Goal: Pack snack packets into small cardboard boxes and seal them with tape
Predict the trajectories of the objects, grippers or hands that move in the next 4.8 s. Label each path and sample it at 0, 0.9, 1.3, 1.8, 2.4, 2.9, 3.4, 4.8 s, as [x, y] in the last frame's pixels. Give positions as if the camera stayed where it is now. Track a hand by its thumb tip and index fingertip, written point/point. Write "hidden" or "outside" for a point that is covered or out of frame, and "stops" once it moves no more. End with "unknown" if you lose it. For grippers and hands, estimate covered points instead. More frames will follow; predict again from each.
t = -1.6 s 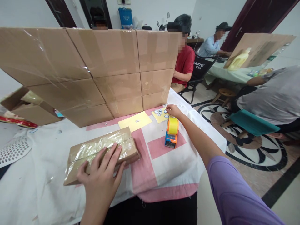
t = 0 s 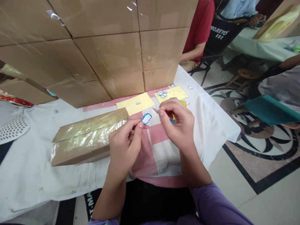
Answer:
small taped cardboard box: [88, 137] [88, 137] [88, 137] [88, 137] [100, 134] [99, 135] [96, 137] hidden
small white label sticker: [156, 111] [203, 91] [207, 88] [161, 107] [134, 126] [133, 127] [134, 127] hidden
blue-bordered label sticker: [147, 118] [151, 98] [164, 100] [172, 99] stops
left hand: [141, 124]/[145, 125] [153, 100]/[150, 98] [165, 104]/[161, 100] [123, 88]/[114, 91] [79, 124]/[79, 126] [77, 125]/[77, 126] [80, 125]/[80, 126] [111, 152]/[113, 143]
right hand: [159, 110]/[159, 116] [207, 89]/[202, 97] [211, 88]/[205, 95] [165, 106]/[162, 108] [137, 128]/[133, 129] [138, 134]/[131, 120] [136, 142]/[129, 127] unknown

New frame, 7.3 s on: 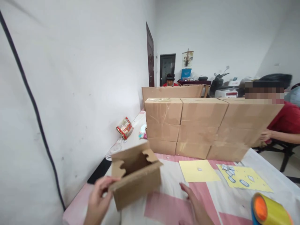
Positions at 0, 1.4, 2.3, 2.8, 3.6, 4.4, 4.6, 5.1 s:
small cardboard box with flaps: [136, 175] [175, 192] [178, 196] [179, 197] [176, 197] [176, 188] [175, 188] [177, 186]
red and clear snack packet: [125, 128] [125, 128] [122, 126] [120, 124] [165, 169] [165, 176] [176, 174] [176, 174]
left hand: [112, 186]/[111, 182] [145, 199]/[163, 189] unknown
right hand: [180, 223]/[180, 188] [207, 195]/[205, 193] unknown

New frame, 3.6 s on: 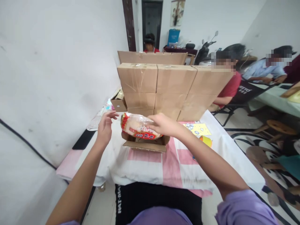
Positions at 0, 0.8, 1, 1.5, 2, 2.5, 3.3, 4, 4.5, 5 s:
small cardboard box with flaps: [145, 141] [148, 137] [148, 138] [149, 137] stops
red and clear snack packet: [140, 126] [142, 133] [151, 130] stops
orange and blue tape dispenser with yellow roll: [204, 144] [204, 144] [204, 144] [204, 144] [204, 144] [204, 144] [206, 150] [195, 152] [195, 148] [227, 168]
strip of clear tape: hidden hidden hidden hidden hidden hidden hidden hidden [189, 165] [185, 152]
left hand: [111, 116]/[117, 113] [139, 121]/[139, 122] [129, 117]/[133, 116] [129, 143]/[136, 128] [131, 152]/[139, 129] [140, 132]/[134, 118] [151, 145]/[155, 134] [193, 160]/[192, 164] [188, 165]/[187, 174] [165, 161]/[164, 163]
right hand: [148, 125]/[150, 126] [151, 134]/[149, 134] [156, 129]/[155, 125] [165, 137]/[161, 135] [164, 134]/[161, 126] [168, 126]/[168, 119] [210, 142]/[214, 143] [203, 148]/[192, 150] [210, 142]/[200, 144] [240, 157]/[230, 158]

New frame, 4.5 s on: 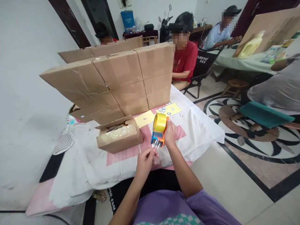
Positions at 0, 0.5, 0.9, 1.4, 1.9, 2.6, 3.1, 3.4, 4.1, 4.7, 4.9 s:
orange and blue tape dispenser with yellow roll: [159, 129] [184, 137] [157, 154] [156, 159] [164, 149] [167, 129] stops
strip of clear tape: [155, 148] [149, 137] [144, 130] [149, 133] [136, 131] [130, 143] [136, 137] [127, 127] [128, 130] [128, 129] [126, 122]
left hand: [154, 148]/[157, 155] [136, 153]/[137, 154] [153, 153]/[142, 130] [153, 158]/[146, 133] [135, 137]/[134, 131] [127, 144]/[131, 142] [121, 128]/[120, 118] [126, 137]/[125, 128] stops
right hand: [168, 120]/[163, 124] [191, 124]/[186, 127] [164, 136]/[157, 141] [154, 147]/[148, 144] [161, 140]/[159, 140] [131, 144]/[130, 144] [137, 134]/[141, 137] [130, 122]/[134, 126] [132, 129]/[132, 131] [133, 129]/[133, 131] [129, 120]/[130, 122]

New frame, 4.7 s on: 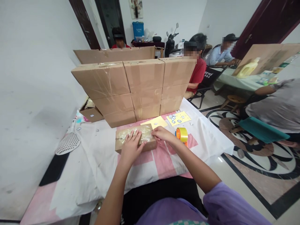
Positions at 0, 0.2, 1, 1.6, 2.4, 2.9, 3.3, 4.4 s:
strip of clear tape: [148, 134] [147, 127] [150, 134] [149, 136] [147, 136] [148, 135] [141, 139] [147, 136]
left hand: [145, 142]/[141, 132] [144, 142]/[141, 132] [144, 143]/[146, 132] [143, 143]/[145, 133] [144, 141]/[141, 128] [144, 140]/[139, 131] [141, 129]/[142, 131] [150, 132]/[146, 134]
right hand: [152, 134]/[154, 136] [150, 125]/[152, 127] [150, 134]/[153, 134] [151, 136]/[154, 137] [150, 133]/[151, 135] [150, 127]/[151, 130] [143, 137]/[144, 139] [148, 141]/[147, 130]

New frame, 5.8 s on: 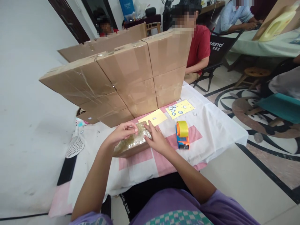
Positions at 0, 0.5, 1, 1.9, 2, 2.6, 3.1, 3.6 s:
left hand: [139, 130]/[136, 132] [142, 129]/[140, 131] [142, 130]/[141, 132] [140, 129]/[139, 125] [139, 128]/[135, 121] [142, 144]/[145, 133] [145, 147]/[144, 136] [143, 153]/[146, 144]
right hand: [145, 136]/[147, 119] [146, 140]/[148, 120] [147, 140]/[148, 121] [148, 140]/[147, 122] [148, 140]/[147, 122] [148, 140]/[144, 126] unknown

